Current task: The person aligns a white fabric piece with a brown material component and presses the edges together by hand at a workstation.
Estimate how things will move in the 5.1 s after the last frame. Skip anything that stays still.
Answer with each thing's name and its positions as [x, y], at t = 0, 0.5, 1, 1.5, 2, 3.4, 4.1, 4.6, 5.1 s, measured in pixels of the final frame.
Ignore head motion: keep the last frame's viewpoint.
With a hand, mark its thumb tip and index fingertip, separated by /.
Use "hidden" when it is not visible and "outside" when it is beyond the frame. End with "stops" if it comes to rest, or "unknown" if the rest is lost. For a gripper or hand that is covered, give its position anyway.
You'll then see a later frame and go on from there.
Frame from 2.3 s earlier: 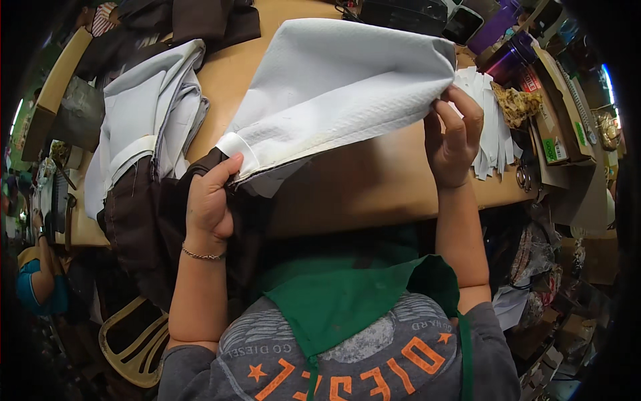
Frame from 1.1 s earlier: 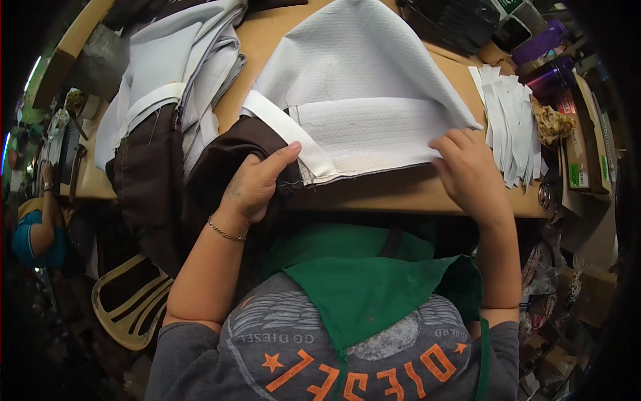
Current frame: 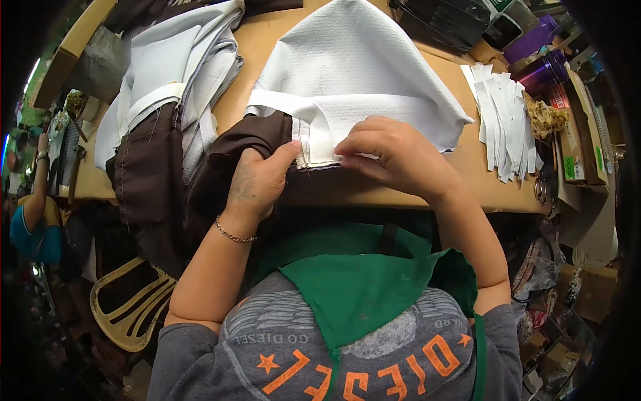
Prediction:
left hand: [297, 140]/[302, 145] [302, 147]/[309, 143] [303, 140]/[308, 142] [307, 140]/[313, 145] [311, 146]/[315, 159] [341, 176]/[337, 158] [335, 173]/[334, 151] [341, 175]/[342, 157] [343, 172]/[339, 159]
right hand: [350, 164]/[347, 154] [313, 122]/[310, 104] [356, 173]/[356, 163] [361, 177]/[351, 162] [334, 179]/[350, 177] [349, 169]/[357, 162] [353, 168]/[363, 162] [360, 168]/[362, 166] [359, 172]/[365, 168]

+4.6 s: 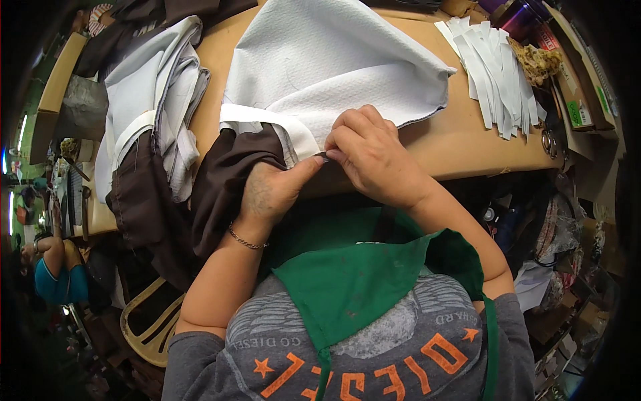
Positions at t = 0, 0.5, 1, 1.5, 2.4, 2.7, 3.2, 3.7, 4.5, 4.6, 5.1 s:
white fabric bag with brown lining: [303, 96] [305, 98] [305, 99] [307, 104] [306, 94] [305, 92] [305, 88] [305, 91] [299, 98] [304, 89] [324, 61]
left hand: [318, 164]/[318, 144] [321, 160]/[316, 147] [329, 163]/[325, 150] [321, 176]/[313, 157] [331, 147]/[329, 142] [310, 143]/[313, 142] [330, 140]/[339, 134] [316, 152]/[311, 142] [252, 139]/[259, 131] [272, 128]/[269, 125] [235, 122]/[233, 96]
right hand: [336, 153]/[338, 150] [337, 156]/[342, 151] [341, 158]/[342, 150] [349, 159]/[356, 154] [343, 144]/[351, 139] [341, 133]/[351, 130] [341, 137]/[349, 132] [341, 131]/[353, 127] [417, 93]/[447, 65] [413, 102]/[421, 76] [497, 34]/[507, 56]

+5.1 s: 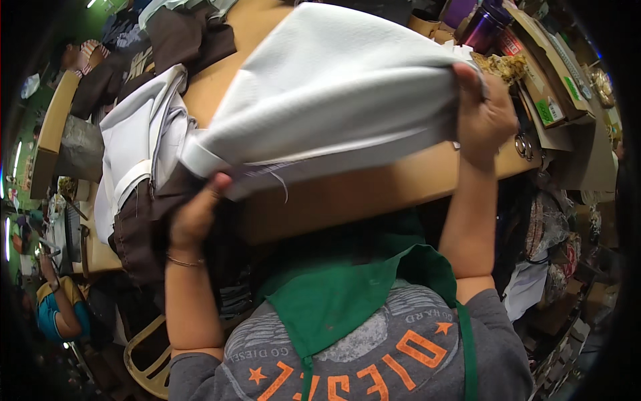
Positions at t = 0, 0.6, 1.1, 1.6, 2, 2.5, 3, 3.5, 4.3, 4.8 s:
white fabric bag with brown lining: [295, 115] [286, 151] [288, 150] [286, 152] [288, 152] [291, 153] [282, 149] [276, 160] [281, 156] [281, 153]
left hand: [225, 173]/[220, 147] [261, 205]/[248, 215] [310, 209]/[293, 147] [315, 216]/[295, 144] unknown
right hand: [449, 62]/[464, 79] [384, 90]/[408, 102] [383, 91]/[409, 101] [318, 196]/[321, 179] [348, 196]/[348, 193] [437, 250]/[438, 242] [328, 189]/[320, 180] [324, 202]/[316, 191] stops

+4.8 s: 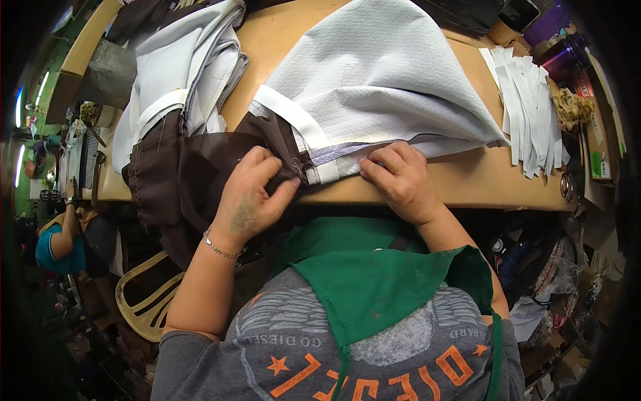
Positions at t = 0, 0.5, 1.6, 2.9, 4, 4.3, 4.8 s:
left hand: [296, 180]/[278, 175] [301, 167]/[296, 160] [334, 173]/[319, 157] [317, 172]/[283, 169] [348, 188]/[355, 128] [343, 197]/[353, 120] [340, 185]/[354, 121]
right hand: [373, 176]/[366, 164] [374, 176]/[367, 165] [374, 200]/[370, 190] [358, 187]/[350, 168] [362, 192]/[357, 172] [360, 183]/[354, 163] [349, 189]/[343, 164]

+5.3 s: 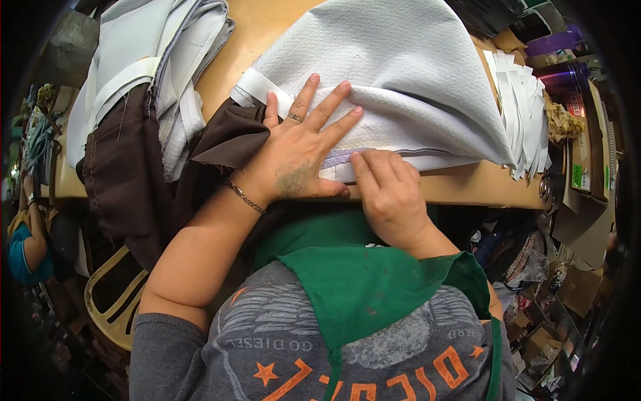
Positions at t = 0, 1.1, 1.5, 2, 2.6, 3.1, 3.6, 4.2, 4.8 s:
white fabric bag with brown lining: [343, 106] [343, 105] [343, 105] [347, 104] [347, 108] [349, 112] [343, 111] [349, 122] [395, 119]
right hand: [362, 184]/[360, 157] [391, 173]/[388, 149] [346, 189]/[342, 157] [391, 181]/[384, 156] [336, 197]/[342, 158] [382, 192]/[393, 166] [298, 225]/[315, 218] [298, 265]/[303, 248] [474, 117]/[476, 115]

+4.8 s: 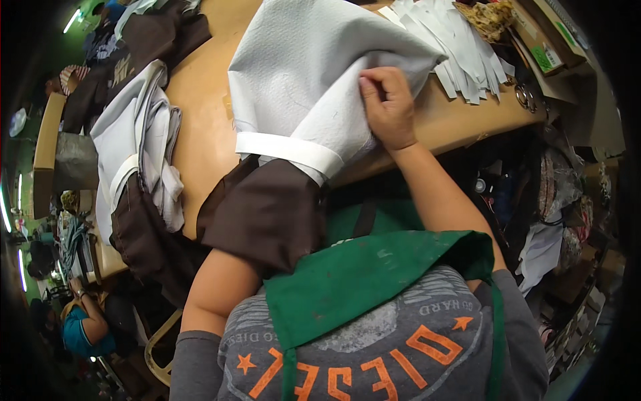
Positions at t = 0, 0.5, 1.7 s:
white fabric bag with brown lining: [301, 120] [307, 120] [299, 134]
left hand: [292, 188]/[287, 169] [292, 175]/[284, 156] [338, 197]/[323, 191]

